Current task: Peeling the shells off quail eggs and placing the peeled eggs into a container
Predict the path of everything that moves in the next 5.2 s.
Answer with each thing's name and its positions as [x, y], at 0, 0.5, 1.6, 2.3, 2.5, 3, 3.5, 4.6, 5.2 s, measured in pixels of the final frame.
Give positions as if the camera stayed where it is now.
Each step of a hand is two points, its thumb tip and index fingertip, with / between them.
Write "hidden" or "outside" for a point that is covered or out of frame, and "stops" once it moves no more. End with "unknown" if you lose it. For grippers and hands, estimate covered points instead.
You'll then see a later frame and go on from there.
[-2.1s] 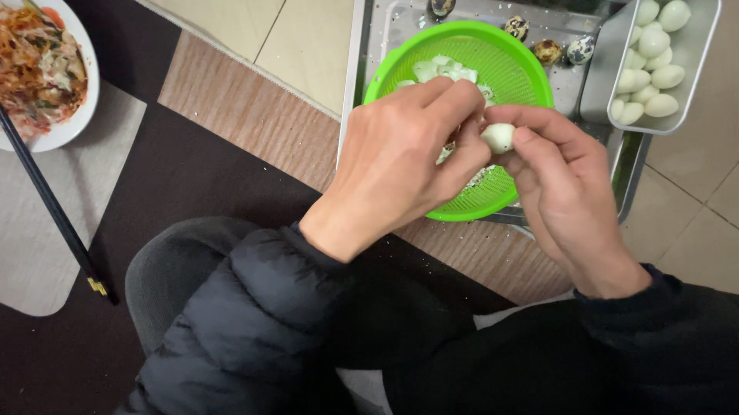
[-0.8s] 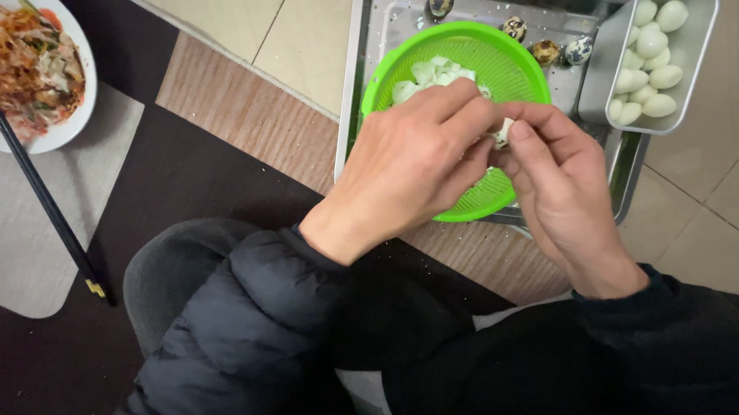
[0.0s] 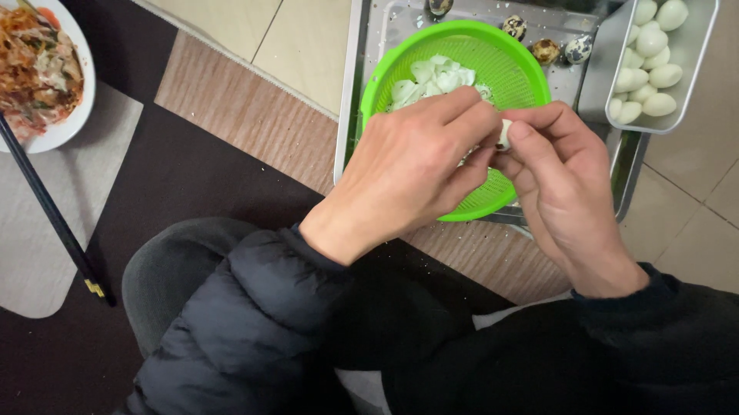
left hand: [482, 146]/[478, 137] [484, 150]/[487, 129] [482, 160]/[483, 143] [483, 163]/[495, 132] [485, 159]/[491, 146] [484, 160]/[482, 152] [483, 159]/[479, 151] [485, 156]/[494, 127] [487, 149]/[485, 142]
right hand: [519, 132]/[514, 125] [523, 135]/[517, 124] [519, 136]/[514, 127] [525, 132]/[523, 129] stops

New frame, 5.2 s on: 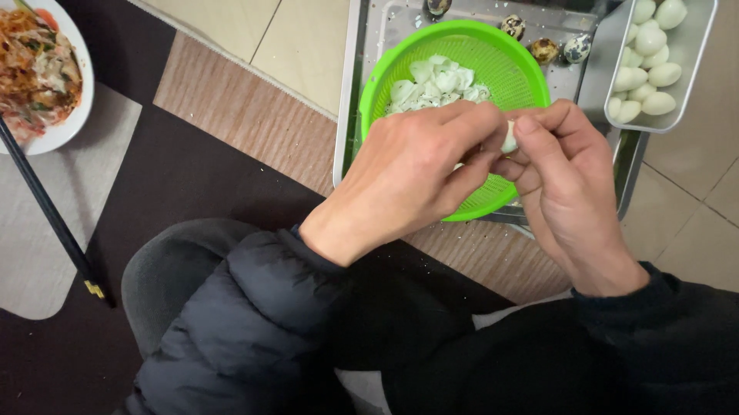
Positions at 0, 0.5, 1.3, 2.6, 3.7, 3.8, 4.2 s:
quail egg: [508, 137] [506, 139] [497, 143] [505, 120] [505, 129] stops
left hand: [486, 150]/[484, 143] [480, 155]/[496, 128] [471, 131]/[464, 124] [473, 136]/[477, 128] [467, 125]/[457, 124] [470, 119]/[460, 132] [482, 136]/[477, 128]
right hand: [527, 127]/[525, 130] [526, 127]/[525, 132] [515, 133]/[503, 125] [504, 143]/[510, 101] [515, 144]/[503, 107] [516, 146]/[507, 102] [503, 154]/[514, 107]

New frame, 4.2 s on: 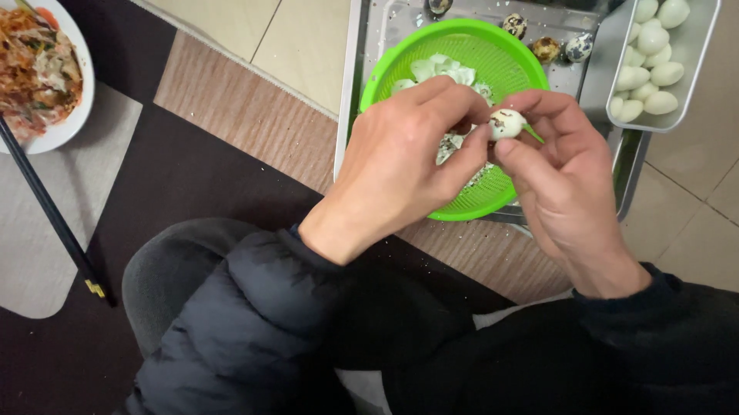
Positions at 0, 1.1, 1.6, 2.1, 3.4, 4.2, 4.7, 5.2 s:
quail egg: [506, 124] [502, 129] [503, 129] [493, 144] [503, 135] [496, 136] [505, 135] [502, 127]
left hand: [481, 134]/[476, 126] [468, 112]/[465, 96] [492, 145]/[499, 102] [478, 134]/[475, 121] [481, 138]/[475, 133] [468, 105]/[463, 106] [464, 114]/[453, 118] [493, 142]/[485, 130]
right hand: [502, 153]/[513, 105] [521, 141]/[500, 98] [526, 130]/[504, 106] [508, 142]/[494, 119] [517, 150]/[526, 105] [509, 159]/[524, 94] [503, 169]/[535, 88] [521, 143]/[538, 84]

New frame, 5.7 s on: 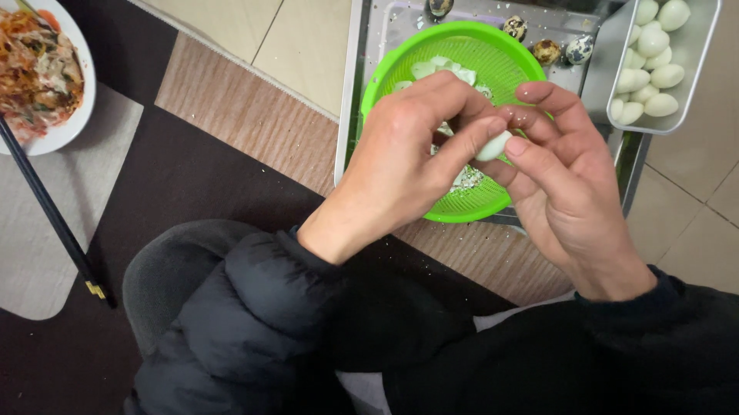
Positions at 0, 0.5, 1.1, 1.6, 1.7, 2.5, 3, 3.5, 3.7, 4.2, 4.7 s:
quail egg: [493, 145] [504, 137] [503, 142] [508, 141] [507, 144] [502, 137] [504, 144] [515, 127] [508, 131] [513, 129] [487, 171]
left hand: [495, 127]/[484, 133] [486, 132]/[498, 110] [471, 107]/[437, 122] [503, 161]/[497, 145] [499, 158]/[487, 154] [500, 147]/[489, 135] [488, 126]/[449, 140] [498, 155]/[500, 131] [497, 142]/[487, 137] [478, 148]/[511, 81] [488, 194]/[488, 149]
right hand: [516, 150]/[525, 92] [529, 141]/[529, 87] [528, 148]/[530, 89] [526, 148]/[533, 84] [524, 149]/[537, 83] [526, 141]/[537, 82] [532, 142]/[540, 84] [544, 119]/[530, 106] [530, 127]/[526, 111] [540, 121]/[528, 113] [561, 121]/[551, 110]

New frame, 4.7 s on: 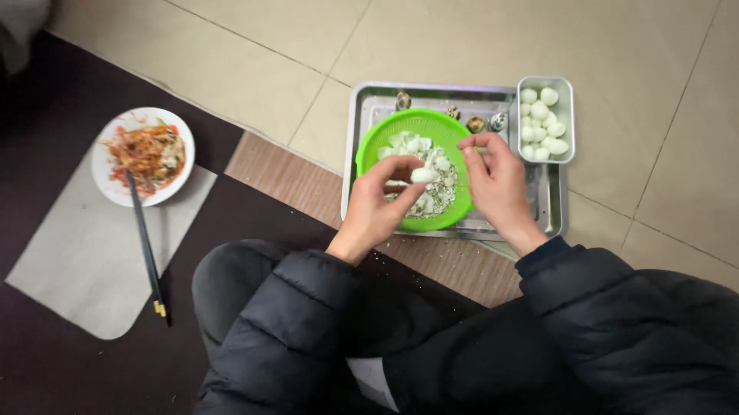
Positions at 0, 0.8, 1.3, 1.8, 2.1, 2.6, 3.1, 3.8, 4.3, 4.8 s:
quail egg: [423, 175] [412, 180] [416, 197] [417, 199] [414, 187] [400, 177] [417, 182] [434, 180] [430, 185] [427, 184]
left hand: [425, 188]/[421, 162] [398, 166]/[406, 195] [409, 173]/[407, 199] [414, 180]/[414, 193] [401, 176]/[412, 176] [386, 164]/[399, 166] [394, 169]/[393, 186] [382, 167]/[385, 172] [431, 203]/[420, 183] [427, 200]/[422, 189]
right hand: [470, 150]/[463, 144] [413, 201]/[421, 158] [416, 211]/[425, 194] [425, 189]/[425, 187] [441, 169]/[439, 198] [439, 170]/[434, 194] [430, 178]/[412, 178] [447, 174]/[428, 165] [443, 171]/[421, 170] [444, 169]/[423, 172]

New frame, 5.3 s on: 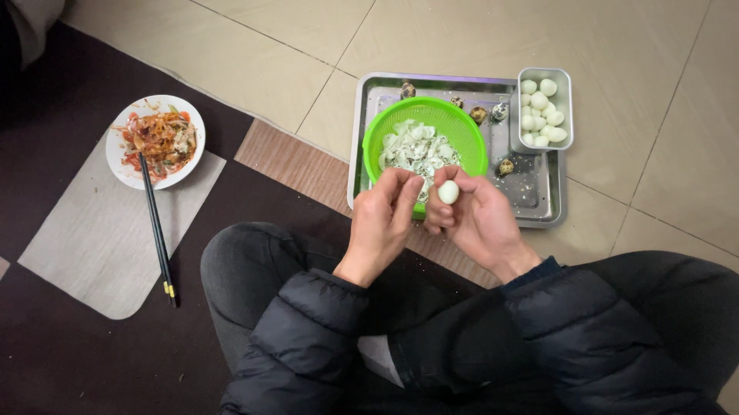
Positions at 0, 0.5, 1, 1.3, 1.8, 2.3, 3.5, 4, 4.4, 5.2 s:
quail egg: [448, 193] [439, 185] [435, 178] [435, 183] [558, 127] hidden hidden hidden hidden hidden
green plastic colander: [425, 154] [425, 154] [425, 154] [425, 154] [425, 154] [425, 154] [455, 139] [647, 57] [528, 84] [423, 153]
left hand: [417, 182]/[421, 187] [398, 167]/[385, 116] [393, 162]/[398, 180] [388, 166]/[390, 142] [383, 171]/[388, 199] [386, 185]/[392, 176] [386, 165]/[382, 156] [375, 151]/[379, 144] [390, 145]/[394, 142] [374, 158]/[355, 139]
right hand: [460, 177]/[441, 176] [454, 178]/[432, 170] [451, 168]/[421, 171] [451, 166]/[424, 179] [570, 117]/[548, 130] [580, 113]/[571, 98] [497, 164]/[504, 137] [647, 124]/[666, 99] [553, 142]/[570, 120] [509, 181]/[506, 160]

